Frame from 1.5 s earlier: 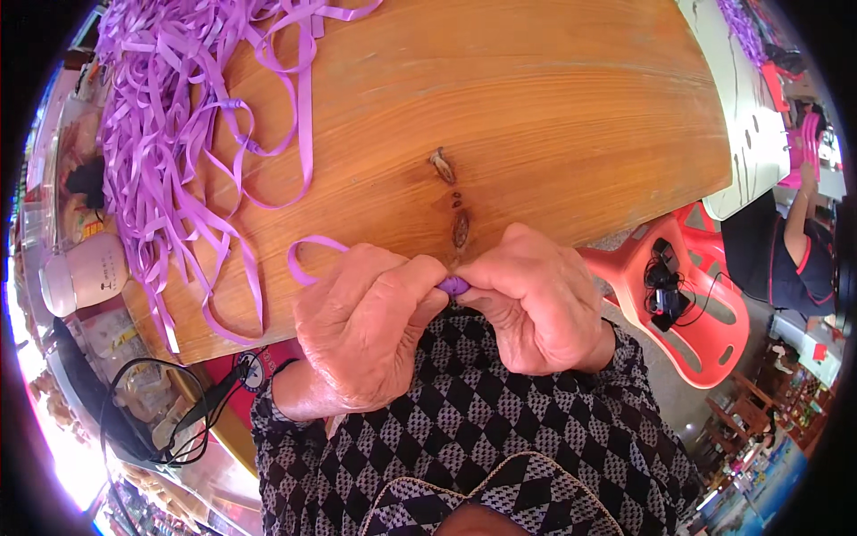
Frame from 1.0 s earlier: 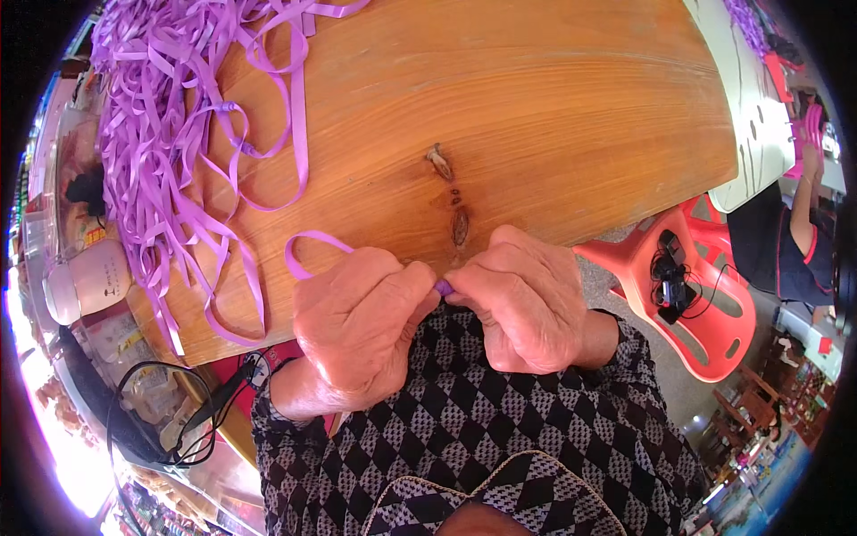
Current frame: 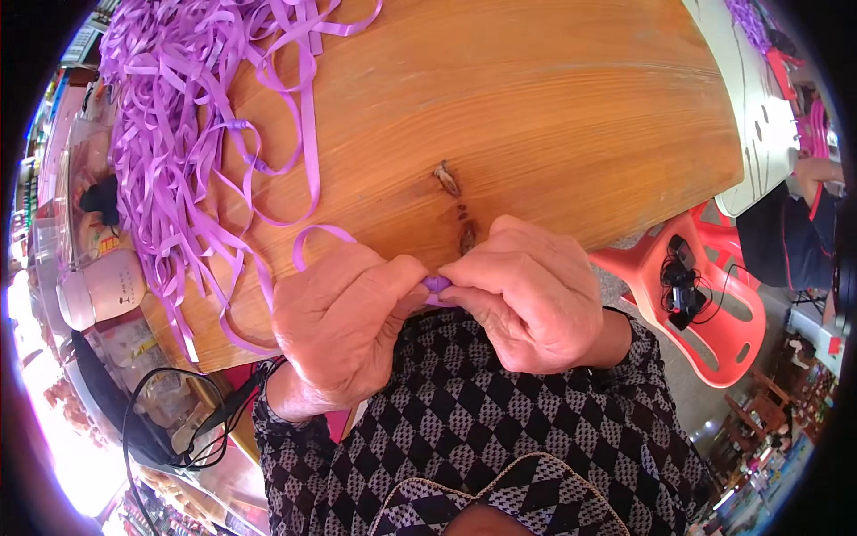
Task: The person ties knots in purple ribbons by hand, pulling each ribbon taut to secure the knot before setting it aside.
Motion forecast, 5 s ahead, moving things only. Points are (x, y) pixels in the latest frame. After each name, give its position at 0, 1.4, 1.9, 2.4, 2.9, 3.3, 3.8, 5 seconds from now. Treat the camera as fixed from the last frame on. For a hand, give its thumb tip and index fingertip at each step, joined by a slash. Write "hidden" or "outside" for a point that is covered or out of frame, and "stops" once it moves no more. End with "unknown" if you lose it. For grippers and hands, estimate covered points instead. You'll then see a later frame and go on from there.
purple ribbon with small clasp: (437, 284) (433, 282) (432, 284) (441, 284) (434, 247) (439, 263) (456, 292) (483, 285)
left hand: (429, 293)/(414, 267) (424, 273)/(417, 267) (422, 280)/(416, 274) (437, 278)/(426, 272) (408, 246)/(425, 245) (418, 261)/(431, 267) (454, 288)/(446, 288) (471, 280)/(462, 266)
right hand: (446, 287)/(454, 270) (437, 284)/(449, 265) (432, 293)/(446, 272) (454, 286)/(450, 273) (455, 259)/(452, 234) (453, 261)/(452, 249) (466, 290)/(465, 280) (488, 295)/(505, 271)

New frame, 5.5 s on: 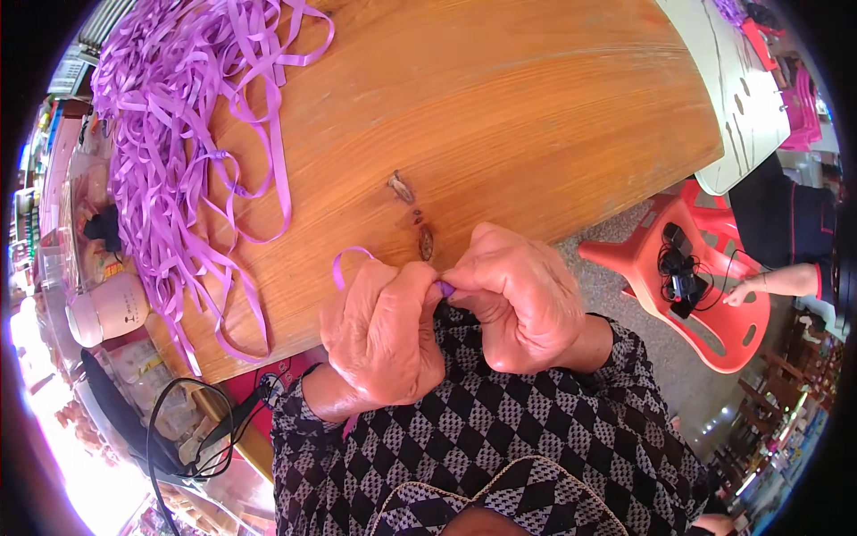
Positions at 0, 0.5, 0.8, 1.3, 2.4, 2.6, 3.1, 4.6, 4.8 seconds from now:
purple ribbon with small clasp: (446, 288) (445, 272) (446, 276) (453, 270) (444, 264) (445, 267) (449, 265) (443, 249) (442, 259)
left hand: (427, 274)/(428, 266) (427, 265)/(429, 259) (429, 268)/(425, 263) (434, 264)/(432, 253) (430, 259)/(433, 256) (433, 258)/(436, 259) (443, 251)/(439, 250) (427, 245)/(436, 249) (427, 255)/(439, 255)
right hand: (447, 280)/(457, 276) (451, 282)/(459, 259) (449, 282)/(459, 261) (446, 277)/(461, 258) (451, 275)/(460, 251) (461, 276)/(458, 252) (476, 293)/(462, 249) (455, 253)/(456, 231) (447, 266)/(456, 240)

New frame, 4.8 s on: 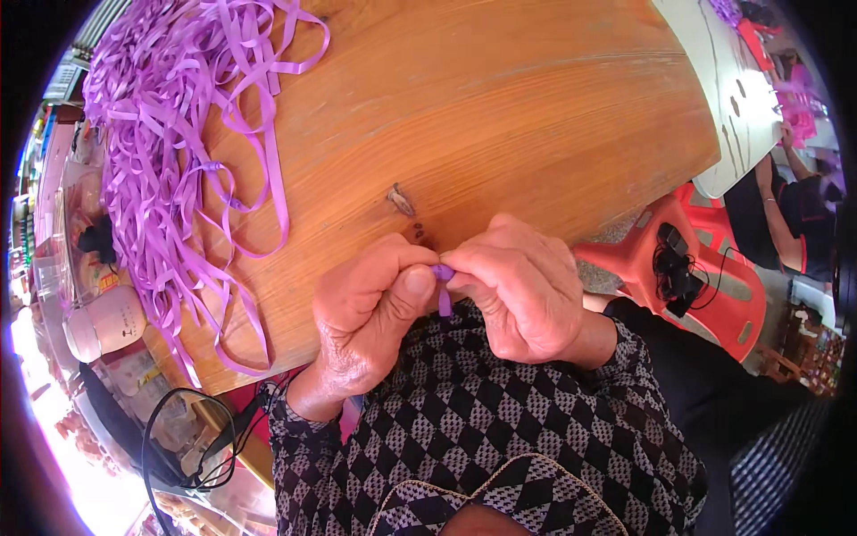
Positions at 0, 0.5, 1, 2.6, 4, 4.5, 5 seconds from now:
purple ribbon with small clasp: (442, 272) (437, 280) (436, 276) (438, 272) (431, 287) stops
left hand: (427, 269)/(439, 266) (430, 276)/(430, 271) (425, 271)/(428, 274) (418, 266)/(424, 273) (427, 296)/(426, 275) (431, 299)/(426, 276) (423, 290)/(415, 277)
right hand: (447, 278)/(455, 254) (455, 285)/(450, 263) (446, 279)/(448, 259) (443, 280)/(451, 260) (443, 288)/(440, 270) (439, 295)/(441, 275) (458, 306)/(442, 279)

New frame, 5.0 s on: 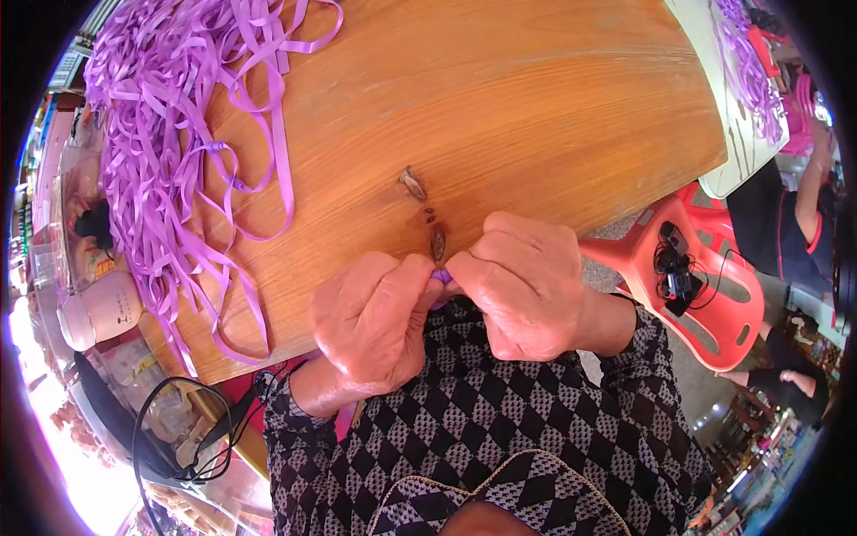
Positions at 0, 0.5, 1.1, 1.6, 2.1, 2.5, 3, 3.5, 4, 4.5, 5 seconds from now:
purple ribbon with small clasp: (442, 276) (435, 262) (431, 255) (428, 259) (429, 257) (423, 261) (421, 263) (420, 259) (420, 274) (421, 270) (420, 265)
left hand: (434, 277)/(427, 263) (417, 258)/(431, 262) (399, 247)/(433, 253) (402, 242)/(435, 268) (413, 265)/(434, 262) (407, 277)/(430, 255) (444, 287)/(424, 264) (421, 285)/(429, 263) (421, 285)/(407, 256) (417, 273)/(411, 257) (404, 259)/(407, 266)
right hand: (469, 295)/(456, 265) (439, 267)/(447, 242) (426, 272)/(430, 222) (444, 272)/(428, 223) (438, 276)/(422, 224) (442, 288)/(429, 236) (436, 291)/(418, 231) (426, 280)/(410, 218) (431, 280)/(434, 264) (428, 269)/(430, 273) (423, 267)/(435, 253)

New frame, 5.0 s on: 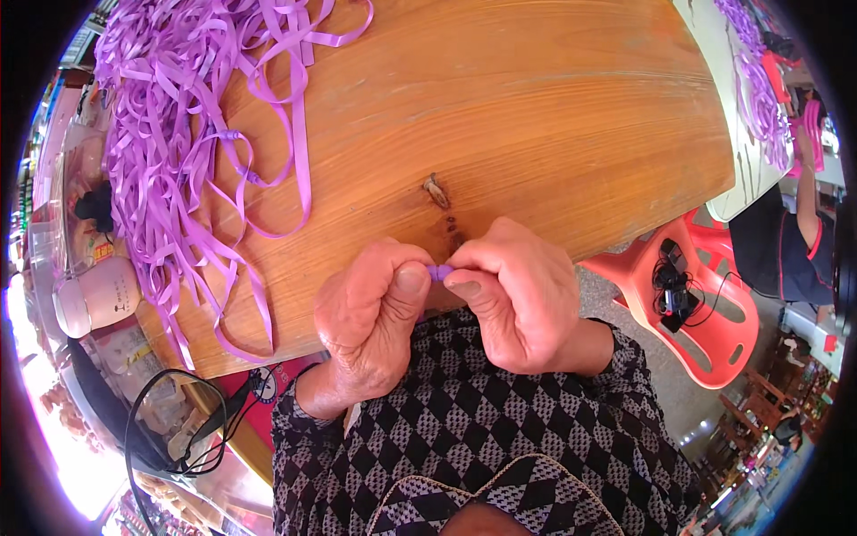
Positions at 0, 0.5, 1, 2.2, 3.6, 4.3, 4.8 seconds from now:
purple ribbon with small clasp: (441, 272) (442, 291) (453, 312) (442, 282) (438, 274) (442, 283) (441, 282)
left hand: (424, 264)/(425, 271) (436, 272)/(434, 293) (459, 293)/(446, 308) (434, 288)/(427, 271) (419, 273)/(435, 270) (420, 265)/(438, 290) (417, 266)/(433, 293)
right hand: (444, 274)/(457, 261) (440, 297)/(454, 275) (455, 309)/(469, 293) (446, 291)/(454, 271) (450, 284)/(454, 267) (448, 290)/(452, 276) (450, 288)/(456, 279)

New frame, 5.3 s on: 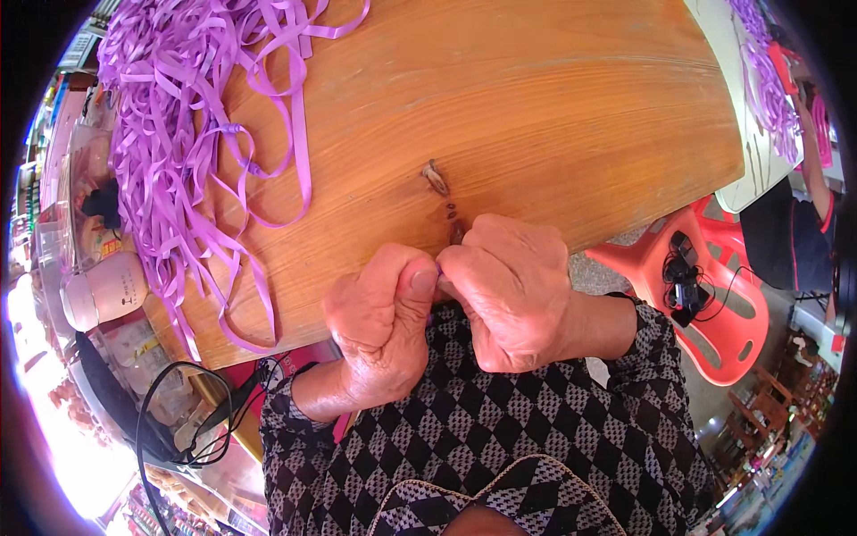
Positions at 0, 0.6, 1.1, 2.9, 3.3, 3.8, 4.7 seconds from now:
purple ribbon with small clasp: (439, 277) (447, 269) (437, 255) hidden (438, 276) (441, 259) (441, 255)
left hand: (434, 259)/(432, 274) (428, 264)/(440, 276) (411, 251)/(433, 267) (440, 256)/(429, 279) (423, 240)/(426, 273) (406, 231)/(429, 268) (408, 264)/(448, 268)
right hand: (453, 282)/(450, 271) (463, 269)/(477, 270) (450, 259)/(465, 253) (435, 297)/(483, 300) (427, 294)/(462, 282) (450, 276)/(459, 248) (422, 288)/(438, 242)

